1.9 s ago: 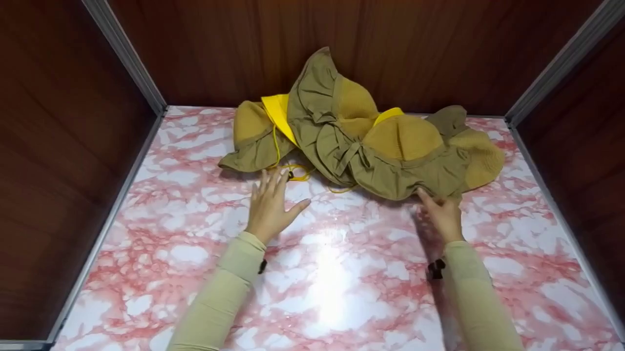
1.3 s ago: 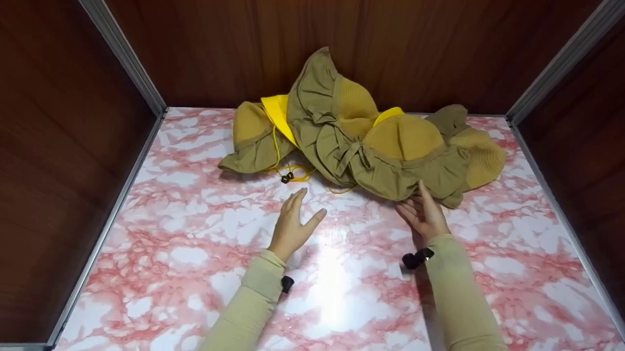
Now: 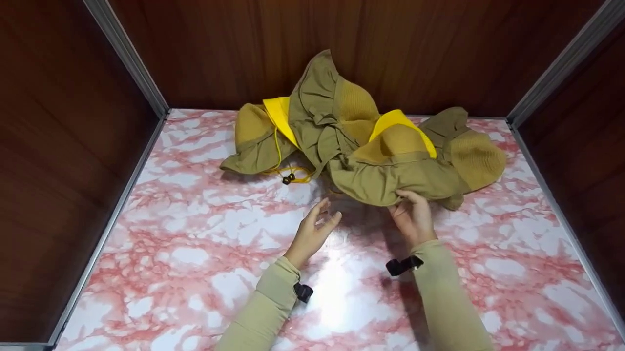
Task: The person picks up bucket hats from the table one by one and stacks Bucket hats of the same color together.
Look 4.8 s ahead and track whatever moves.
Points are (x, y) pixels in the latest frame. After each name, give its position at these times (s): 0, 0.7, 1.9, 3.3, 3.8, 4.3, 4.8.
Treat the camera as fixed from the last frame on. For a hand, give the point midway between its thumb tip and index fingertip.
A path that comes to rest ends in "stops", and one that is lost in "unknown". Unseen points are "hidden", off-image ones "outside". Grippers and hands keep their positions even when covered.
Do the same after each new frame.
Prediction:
olive ruffled bucket hat: (395, 170) (361, 182) (345, 192) (342, 205) (336, 214) (324, 220) (301, 230)
left hand: (339, 203) (334, 196) (321, 207) (286, 201) (287, 203) (273, 205) (252, 211)
right hand: (401, 185) (372, 202) (396, 197) (412, 190) (413, 188) (405, 204) (381, 216)

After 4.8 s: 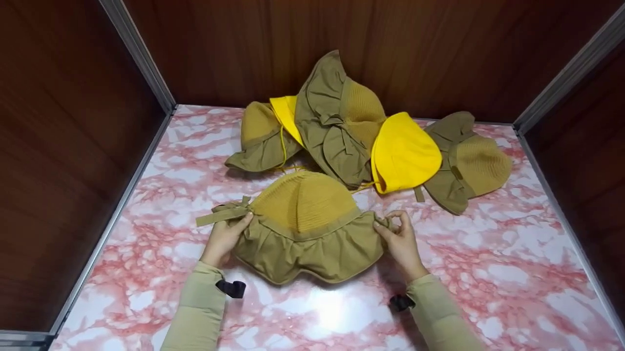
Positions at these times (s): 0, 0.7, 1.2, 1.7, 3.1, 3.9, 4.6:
olive ruffled bucket hat: (305, 229) (284, 237) (280, 236) (278, 236) (277, 236) (270, 233) (270, 233)
left hand: (256, 208) (236, 212) (228, 211) (224, 213) (215, 210) (263, 216) (325, 227)
right hand: (385, 218) (362, 224) (355, 229) (354, 232) (408, 189) (396, 177) (395, 179)

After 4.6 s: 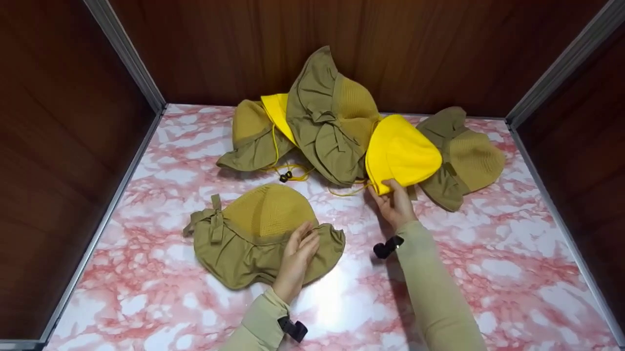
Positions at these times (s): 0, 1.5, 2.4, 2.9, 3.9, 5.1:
yellow bucket hat: (401, 154) (371, 192) (374, 191) (355, 179) (355, 182) (373, 189)
left hand: (318, 226) (342, 184) (347, 184) (351, 199) (330, 183) (307, 176)
right hand: (388, 176) (363, 213) (384, 215) (399, 199) (407, 199) (437, 199)

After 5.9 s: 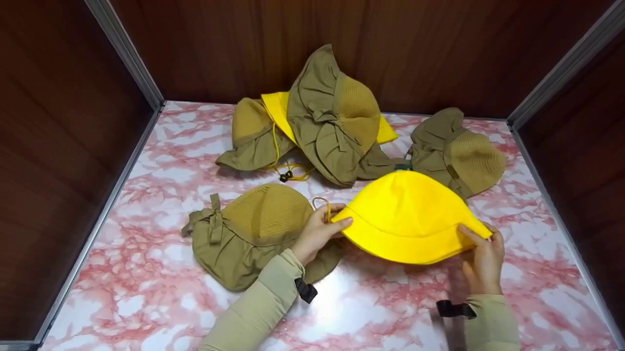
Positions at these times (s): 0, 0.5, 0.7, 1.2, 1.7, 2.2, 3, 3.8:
yellow bucket hat: (409, 218) (413, 241) (414, 245) (409, 249) (409, 251) stops
left hand: (354, 210) (364, 229) stops
right hand: (473, 217) (478, 241) (476, 247) (465, 253) (466, 255) (468, 257) (485, 199) unknown

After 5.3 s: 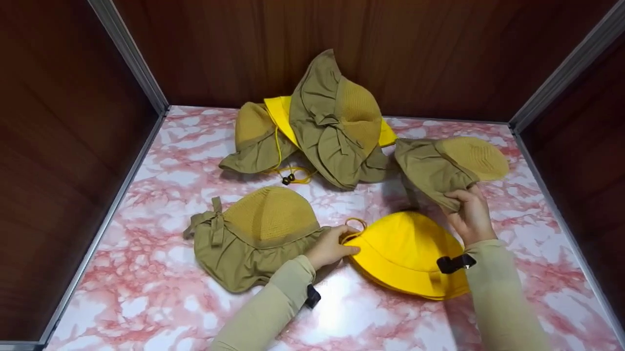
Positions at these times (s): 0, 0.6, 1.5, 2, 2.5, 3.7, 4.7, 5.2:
olive ruffled bucket hat: (450, 169) (422, 178) (384, 194) (367, 181) (355, 174) (361, 186) (344, 198) (316, 216)
left hand: (365, 237) (374, 194) (362, 188) (354, 183) (348, 181) (307, 173) (286, 197) (241, 196)
right hand: (454, 175) (430, 193) (415, 221) (432, 202) (406, 189) (415, 197) (425, 195) (398, 204)

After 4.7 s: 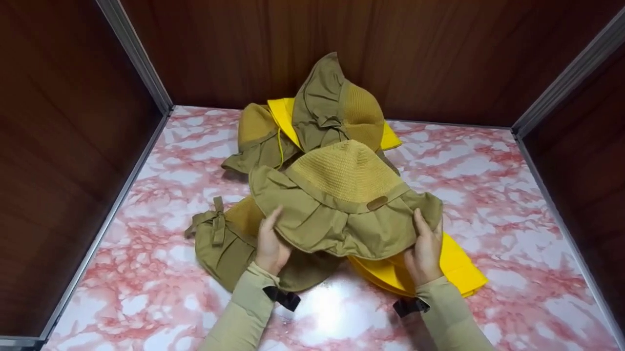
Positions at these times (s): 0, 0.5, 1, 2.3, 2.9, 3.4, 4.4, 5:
olive ruffled bucket hat: (346, 200) (317, 218) (282, 231) (267, 237) stops
left hand: (288, 198) (242, 196) (208, 206) (219, 192) (280, 208) (281, 211) (281, 209) (299, 189)
right hand: (426, 198) (400, 207) (366, 220) (339, 219) (306, 239) (308, 245) (369, 168) (374, 167)

